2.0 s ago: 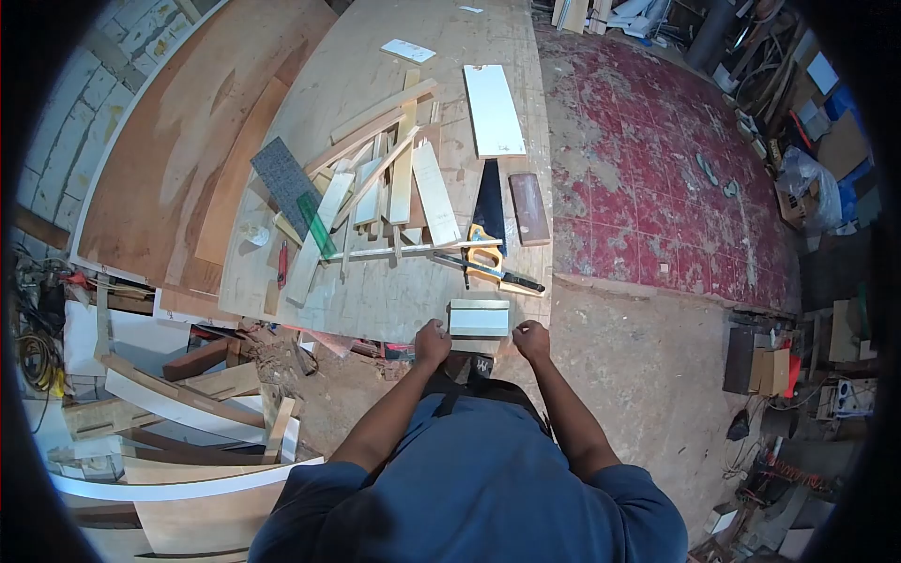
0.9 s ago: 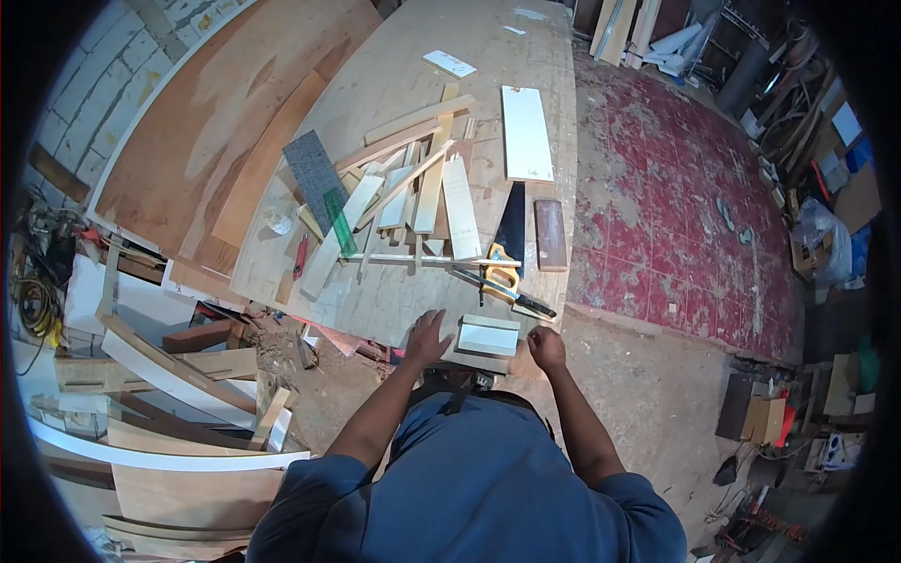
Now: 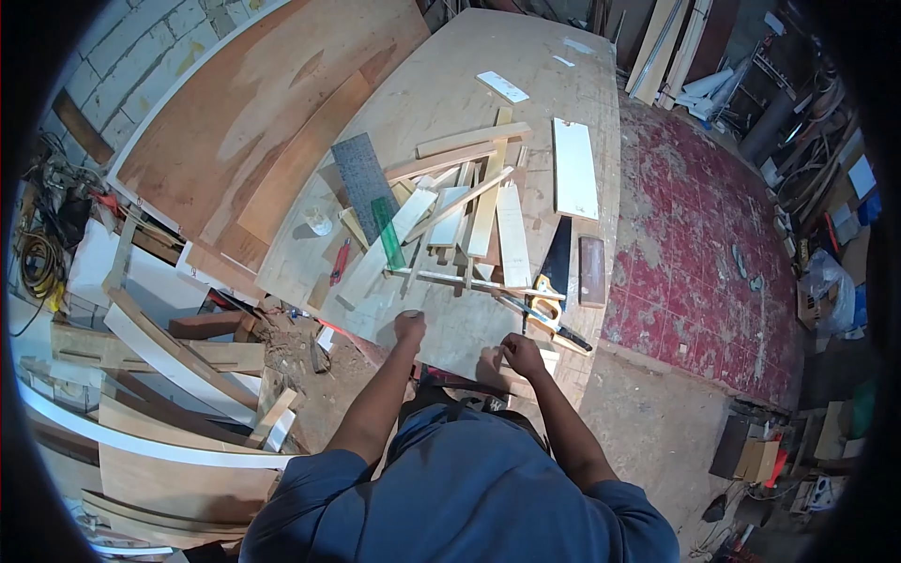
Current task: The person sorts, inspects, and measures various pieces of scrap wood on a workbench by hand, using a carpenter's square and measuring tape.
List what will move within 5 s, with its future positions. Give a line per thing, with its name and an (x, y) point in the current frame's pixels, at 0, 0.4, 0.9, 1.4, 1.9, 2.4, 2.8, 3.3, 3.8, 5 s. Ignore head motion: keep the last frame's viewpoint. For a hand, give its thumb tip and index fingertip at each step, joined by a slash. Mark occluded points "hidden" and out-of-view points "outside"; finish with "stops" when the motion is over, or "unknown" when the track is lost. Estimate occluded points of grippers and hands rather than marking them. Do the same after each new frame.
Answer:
square grooved plywood panel: (363, 222) (363, 222) (363, 222) (363, 222) (363, 222) (363, 222) (363, 222) (363, 222) (363, 222) (363, 163)
flexible grey and white laminate sheet: (367, 189) (367, 189) (367, 189) (367, 189) (367, 189) (366, 185) (348, 171) (303, 128) (407, 257) (522, 181)
thin wooden stick: (418, 260) (420, 258) (430, 283) (435, 276) (435, 263) (443, 294) (449, 285) (446, 236) (434, 239) (434, 239)
left hand: (426, 315)/(422, 310) (407, 284)/(409, 284) (428, 323)/(428, 322) (412, 316)/(417, 314) (360, 253)/(361, 251) (362, 208)/(355, 201) (338, 191)/(338, 187) (276, 161)/(272, 152) (353, 273)/(357, 253) (345, 179)/(341, 172)
right hand: (501, 346)/(505, 345) (477, 339)/(481, 338) (445, 320)/(448, 319) (431, 307)/(435, 303) (434, 295)/(434, 292) (450, 333)/(450, 328) (453, 327)/(454, 320) (443, 274)/(457, 258) (466, 251)/(435, 246) (453, 288)/(454, 288)

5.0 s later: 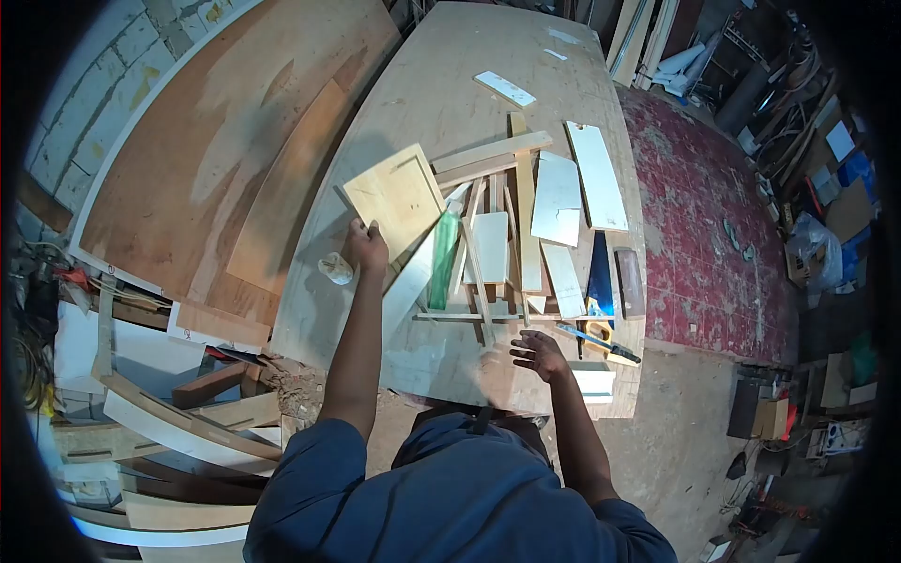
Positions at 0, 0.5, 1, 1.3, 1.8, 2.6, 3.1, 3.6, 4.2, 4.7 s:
square grooved plywood panel: (396, 201) (480, 219) (524, 303) (535, 331) (560, 374) (587, 390) (583, 384) (526, 388) (505, 397) (549, 363)
left hand: (376, 223)/(368, 215) (452, 270)/(465, 252) (502, 364)/(513, 339) (539, 359)/(548, 342) (578, 382)/(577, 377) (507, 399)/(502, 388) (551, 399)/(530, 367) (497, 401)/(503, 397) (461, 395)/(470, 386) (474, 417)/(482, 411)
right hand: (525, 337)/(521, 333) (549, 294)/(531, 289) (551, 327)/(549, 317) (552, 356)/(550, 344) (577, 399)/(574, 383) (614, 406)/(611, 391) (604, 409)/(601, 395) (518, 431)/(517, 415) (548, 404)/(549, 393) (581, 399)/(584, 395)

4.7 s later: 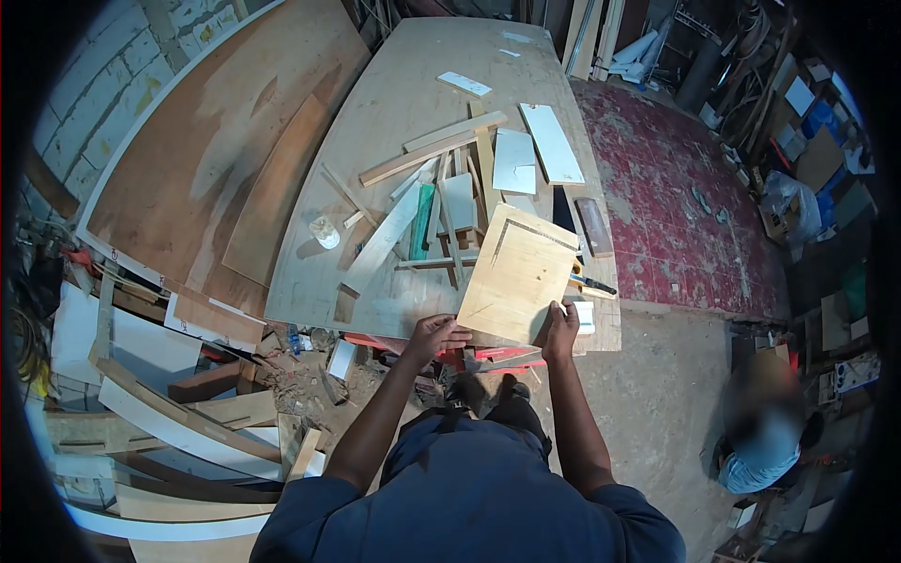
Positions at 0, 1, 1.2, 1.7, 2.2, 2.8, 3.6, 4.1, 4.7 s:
square grooved plywood panel: (518, 274) (465, 316) (464, 321) (476, 344) (531, 343) (559, 339) (520, 335) stops
left hand: (453, 321)/(461, 320) (388, 316)/(403, 305) (405, 319)/(410, 308) (435, 315)/(438, 311) (551, 305)/(554, 299) (581, 301)/(579, 300) (543, 301)/(541, 301) stops
right hand: (555, 303)/(557, 300) (480, 356)/(481, 347) (480, 359)/(480, 351) (524, 347)/(520, 346) (569, 347)/(564, 346) (592, 338)/(589, 342) (577, 304)/(578, 302) (563, 301)/(568, 300) (562, 301)/(568, 300)

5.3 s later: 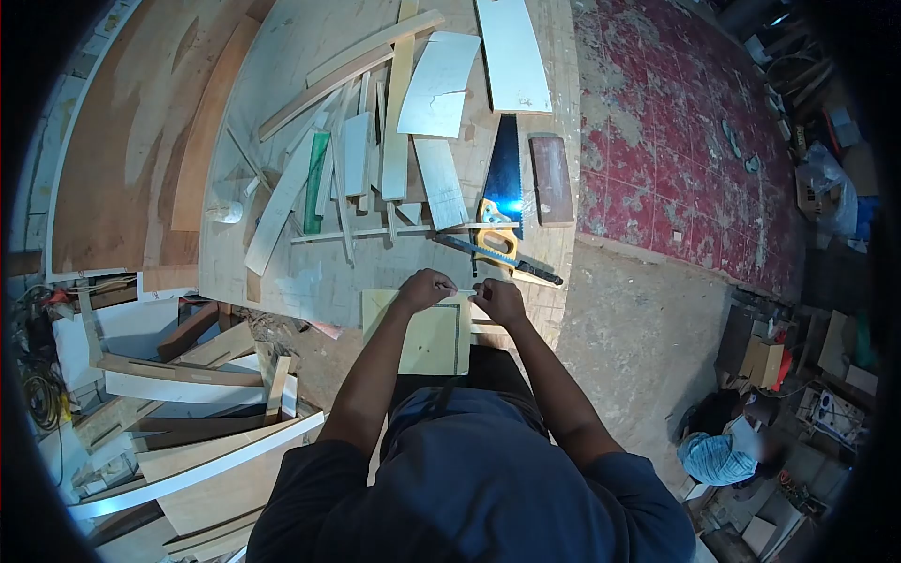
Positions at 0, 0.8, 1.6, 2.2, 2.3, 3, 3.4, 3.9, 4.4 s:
square grooved plywood panel: (417, 332) (415, 332) (403, 342) (405, 349) (405, 345) (431, 325) (460, 348) (499, 335) (508, 356)
left hand: (452, 293)/(453, 290) (451, 293)/(453, 291) (429, 292)/(433, 290) (418, 293)/(421, 290) (416, 287)/(418, 284) (395, 283)/(400, 280) (425, 319)/(420, 307) (458, 343)/(459, 332) (471, 350)/(473, 340)
right hand: (471, 298)/(484, 296) (488, 325)/(493, 311) (490, 327)/(491, 319) (457, 339)/(457, 333) (447, 340)/(447, 335) (484, 297)/(485, 300) (493, 293)/(492, 301) (484, 289)/(491, 277) (479, 319)/(488, 309)

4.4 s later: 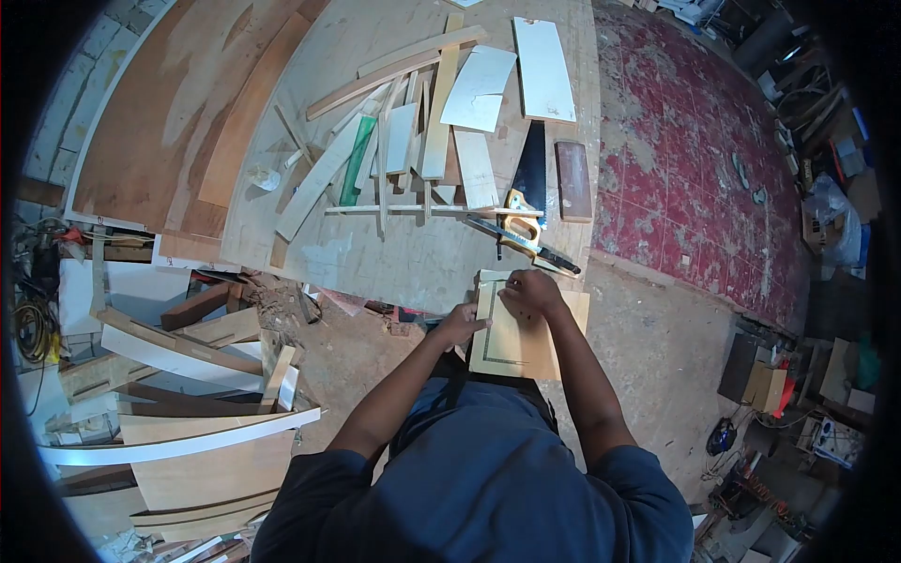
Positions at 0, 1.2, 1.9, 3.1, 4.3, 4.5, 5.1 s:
square grooved plywood panel: (528, 331) (570, 346) (561, 350) (559, 350) (555, 352) (555, 352) (569, 355)
short wooden strip: (494, 276) (510, 275) stops
left hand: (493, 321)/(495, 314) (480, 280)/(486, 267) (481, 279)/(484, 266) (483, 281)/(484, 267) (483, 280)/(481, 273) (484, 279)/(482, 271) (469, 281)/(468, 263)
right hand: (503, 291)/(512, 285) (545, 297)/(559, 281) (536, 298)/(547, 289) (538, 296)/(547, 288) (535, 298)/(545, 283) (534, 298)/(547, 279) (553, 299)/(561, 284)

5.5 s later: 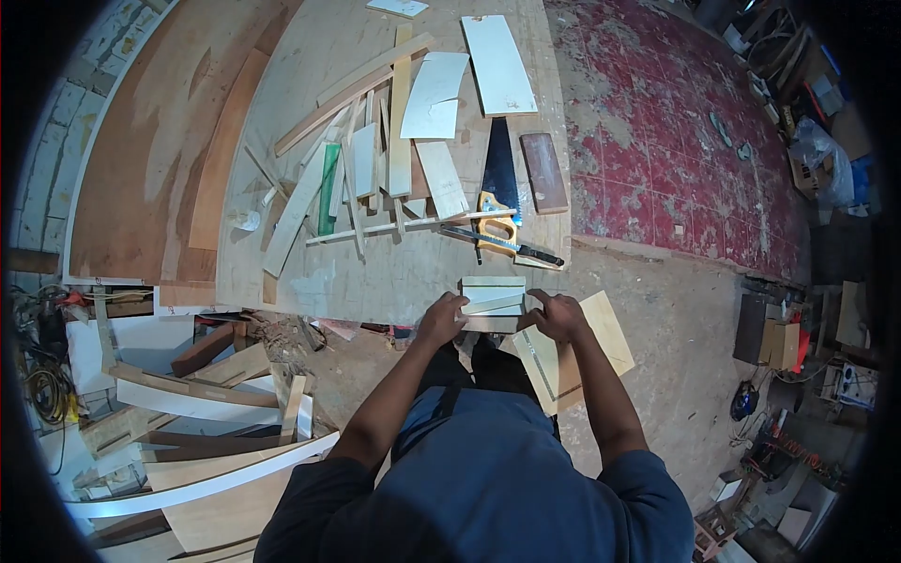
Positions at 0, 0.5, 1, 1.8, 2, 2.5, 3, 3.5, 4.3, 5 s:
square grooved plywood panel: (570, 352) (572, 355) (570, 353) (569, 351) (569, 352) (568, 353) (575, 347) (477, 329) (400, 322) (431, 297)
left hand: (465, 320)/(466, 302) (463, 316)/(468, 304) (461, 316)/(467, 304) (459, 315)/(462, 300) (460, 316)/(461, 300) (462, 317)/(459, 306) (452, 312)/(448, 298) (456, 282)/(453, 277) (401, 261)/(399, 258) (394, 242)/(399, 242)
right hand: (536, 314)/(534, 294) (529, 320)/(532, 303) (527, 320)/(529, 306) (523, 325)/(528, 308) (525, 323)/(529, 309) (525, 322)/(529, 310) (553, 291)/(562, 288) (500, 265)/(504, 279) (505, 289)/(501, 277) (466, 279)/(478, 265)

